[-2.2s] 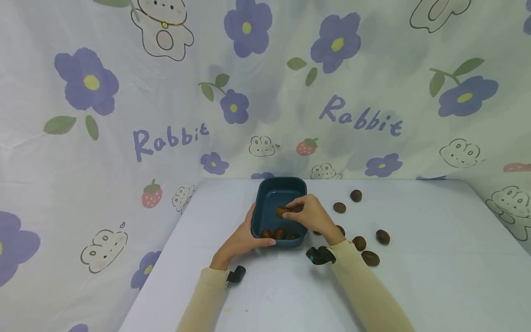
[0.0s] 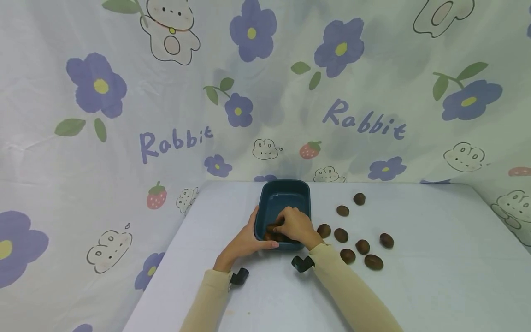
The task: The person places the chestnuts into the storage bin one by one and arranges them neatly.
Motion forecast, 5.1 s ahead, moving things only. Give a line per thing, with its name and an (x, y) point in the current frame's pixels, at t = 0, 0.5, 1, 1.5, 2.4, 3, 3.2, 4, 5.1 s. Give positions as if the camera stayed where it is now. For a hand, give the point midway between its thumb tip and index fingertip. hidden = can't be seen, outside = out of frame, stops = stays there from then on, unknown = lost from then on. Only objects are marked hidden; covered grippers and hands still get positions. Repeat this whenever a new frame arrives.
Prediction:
brown chestnut: (341, 235) (341, 235) (341, 235) (341, 235) (341, 234) (340, 234) (341, 235) (341, 232) (329, 218)
right hand: (265, 228) (280, 213) (324, 206) (335, 220) (335, 233) (333, 239) (333, 239) (335, 236) (323, 219)

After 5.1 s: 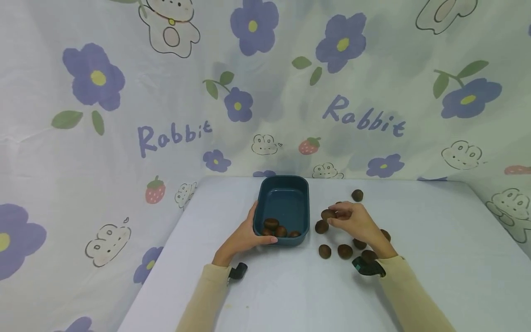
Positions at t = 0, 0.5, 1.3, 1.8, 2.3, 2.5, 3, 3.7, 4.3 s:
brown chestnut: (328, 214) (317, 210) (300, 210) (292, 215) (290, 218) (289, 221) (285, 224) stops
right hand: (321, 215) (311, 210) (292, 211) (284, 217) (281, 221) (280, 222) (277, 226) (275, 226) (308, 205)

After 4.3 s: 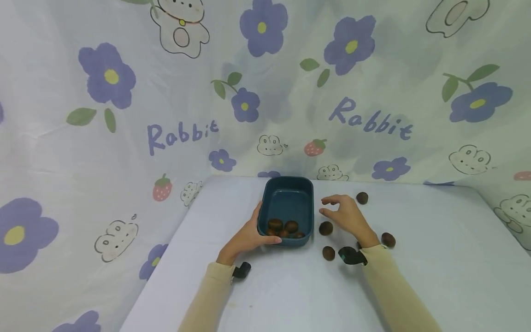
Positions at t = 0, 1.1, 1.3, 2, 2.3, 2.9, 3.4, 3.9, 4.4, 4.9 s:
brown chestnut: (326, 228) (326, 228) (326, 229) (325, 228) (324, 219) (320, 213) (313, 211) (306, 214) (301, 222) (299, 225)
right hand: (313, 207) (320, 228) (320, 230) (318, 228) (318, 221) (313, 216) (305, 214) (297, 215) (293, 224) (292, 226)

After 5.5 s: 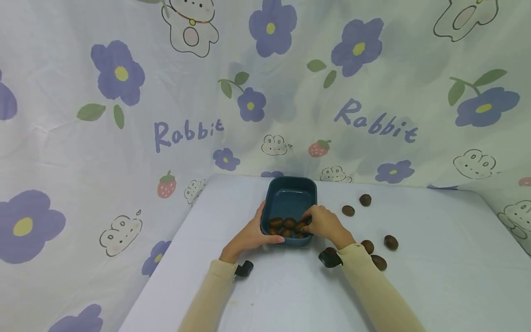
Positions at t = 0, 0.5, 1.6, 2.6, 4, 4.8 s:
right hand: (293, 228) (293, 228) (355, 187) (369, 193) (359, 202) (361, 202)

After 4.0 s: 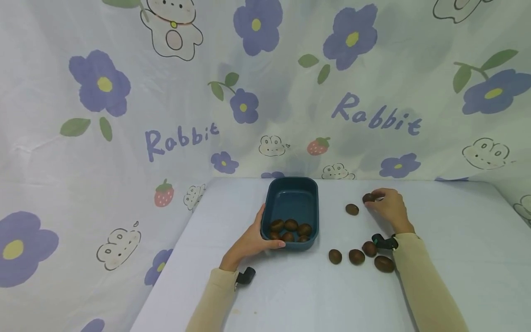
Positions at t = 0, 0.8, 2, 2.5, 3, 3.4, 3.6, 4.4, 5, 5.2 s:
brown chestnut: (368, 198) (371, 201) (342, 197) (321, 205) (307, 217) (303, 223) (301, 225) (302, 228) stops
right hand: (363, 200) (364, 200) (336, 196) (314, 204) (298, 217) (293, 225) (291, 228) (288, 230) (303, 208) (320, 198)

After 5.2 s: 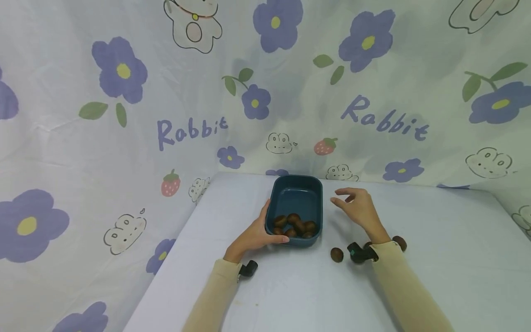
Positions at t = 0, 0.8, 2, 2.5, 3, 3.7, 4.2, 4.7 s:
brown chestnut: (356, 210) (356, 210) (354, 210) (350, 204) (338, 198) (326, 202) (320, 206) (316, 210)
right hand: (326, 197) (352, 199) (347, 211) (343, 205) (330, 198) (320, 202) (312, 207) (308, 210)

